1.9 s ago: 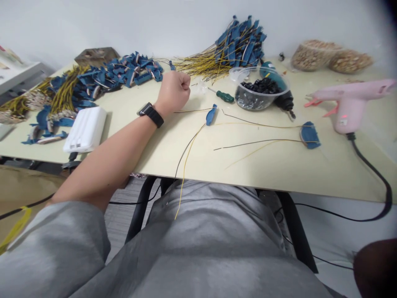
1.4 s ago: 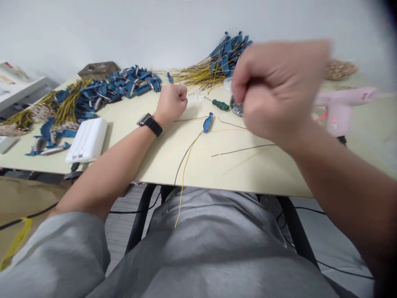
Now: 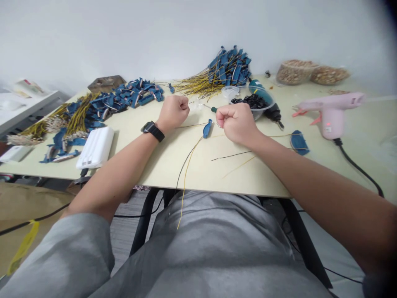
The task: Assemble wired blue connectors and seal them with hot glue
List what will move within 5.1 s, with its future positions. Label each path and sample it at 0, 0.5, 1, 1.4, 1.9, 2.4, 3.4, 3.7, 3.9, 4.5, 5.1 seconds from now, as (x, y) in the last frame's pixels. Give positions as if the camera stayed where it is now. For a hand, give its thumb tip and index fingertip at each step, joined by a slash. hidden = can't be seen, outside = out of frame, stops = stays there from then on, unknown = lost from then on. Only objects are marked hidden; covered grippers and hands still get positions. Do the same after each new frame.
left hand: (182, 111)/(177, 109) (197, 141)/(191, 138) (199, 140)/(194, 140) (194, 134)/(192, 135) (198, 133)/(196, 133) (200, 133)/(198, 132) (203, 135)/(202, 135) (203, 135)/(204, 135) stops
right hand: (220, 120)/(224, 128) (223, 124)/(224, 128) (223, 124)/(224, 129) (219, 120)/(216, 122) (205, 131)/(208, 132) (209, 130)/(209, 133) (212, 134)/(211, 138) (210, 133)/(211, 137) (210, 133)/(211, 138) stops

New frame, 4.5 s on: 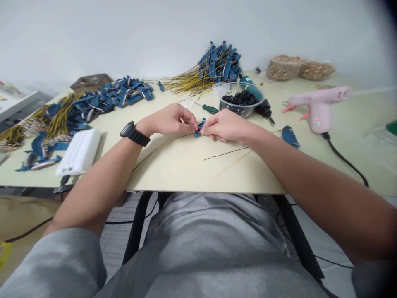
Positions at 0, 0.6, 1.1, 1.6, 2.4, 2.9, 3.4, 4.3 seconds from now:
right hand: (201, 133)/(204, 137) (200, 134)/(204, 137) (200, 136)/(205, 137) (199, 136)/(207, 138) (202, 136)/(205, 137) (203, 135)/(204, 136) (203, 135)/(205, 136) (209, 131)/(207, 139)

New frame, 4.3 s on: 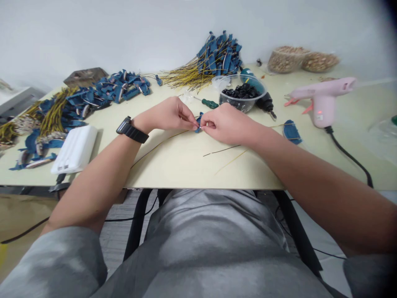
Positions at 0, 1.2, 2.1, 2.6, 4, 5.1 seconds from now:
left hand: (197, 129)/(196, 128) (197, 130)/(195, 128) (198, 130)/(195, 128) (198, 130)/(198, 129) (199, 130)/(197, 128) (203, 138)/(198, 118)
right hand: (209, 127)/(206, 135) (208, 129)/(204, 134) (209, 127)/(201, 130) (209, 128)/(203, 131) (208, 119)/(206, 120) (209, 117)/(207, 119)

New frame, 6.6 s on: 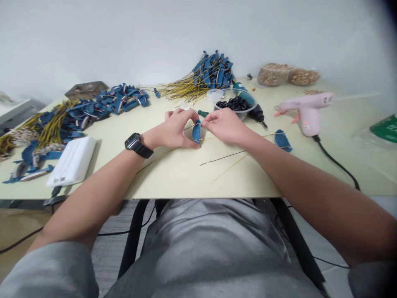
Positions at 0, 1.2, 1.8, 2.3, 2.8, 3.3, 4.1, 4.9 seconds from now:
left hand: (199, 148)/(197, 126) (200, 150)/(198, 127) (201, 150)/(199, 126) (200, 151)/(200, 127) (200, 151)/(200, 127) (200, 150)/(200, 127) (202, 147)/(197, 122) (191, 125)/(196, 124)
right hand: (203, 124)/(204, 129) (206, 127)/(204, 130) (206, 128)/(204, 131) (205, 128)/(204, 132) (206, 128)/(205, 131) (204, 126)/(205, 131) (200, 130)/(205, 137) (201, 132)/(204, 138)

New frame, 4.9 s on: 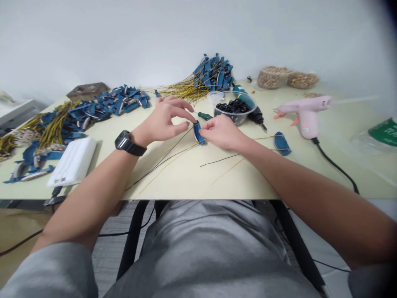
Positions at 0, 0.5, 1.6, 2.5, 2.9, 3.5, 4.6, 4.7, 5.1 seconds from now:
left hand: (191, 127)/(196, 126) (196, 135)/(202, 133) (197, 133)/(200, 135) (191, 124)/(194, 121) (191, 127)/(193, 128) (190, 128)/(192, 128) (188, 135)/(191, 126) (188, 138)/(194, 126) (192, 141)/(199, 127)

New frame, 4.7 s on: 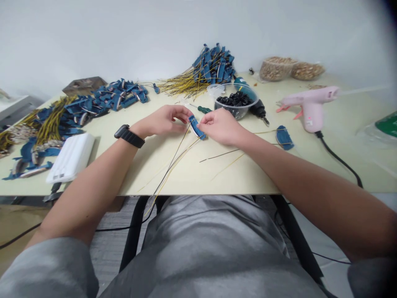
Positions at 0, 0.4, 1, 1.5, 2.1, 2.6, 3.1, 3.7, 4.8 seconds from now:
blue connector with yellow and black wires: (196, 127) (196, 128) (195, 128) (189, 121) (190, 122) (192, 115) (192, 112) (193, 109) (196, 104)
left hand: (187, 132)/(193, 120) (191, 135)/(199, 121) (192, 136)/(195, 124) (185, 129)/(188, 117) (187, 131)/(189, 117) (190, 123)/(189, 109) (199, 124)/(197, 107) (205, 123)/(196, 109) (208, 119)/(195, 106)
right hand: (198, 127)/(200, 133) (196, 128)/(199, 134) (196, 125)/(200, 134) (200, 121)/(200, 126) (200, 127)/(202, 128) (200, 121)/(204, 120) (201, 115)/(203, 115) (198, 113)/(202, 111) (200, 105)/(200, 107)

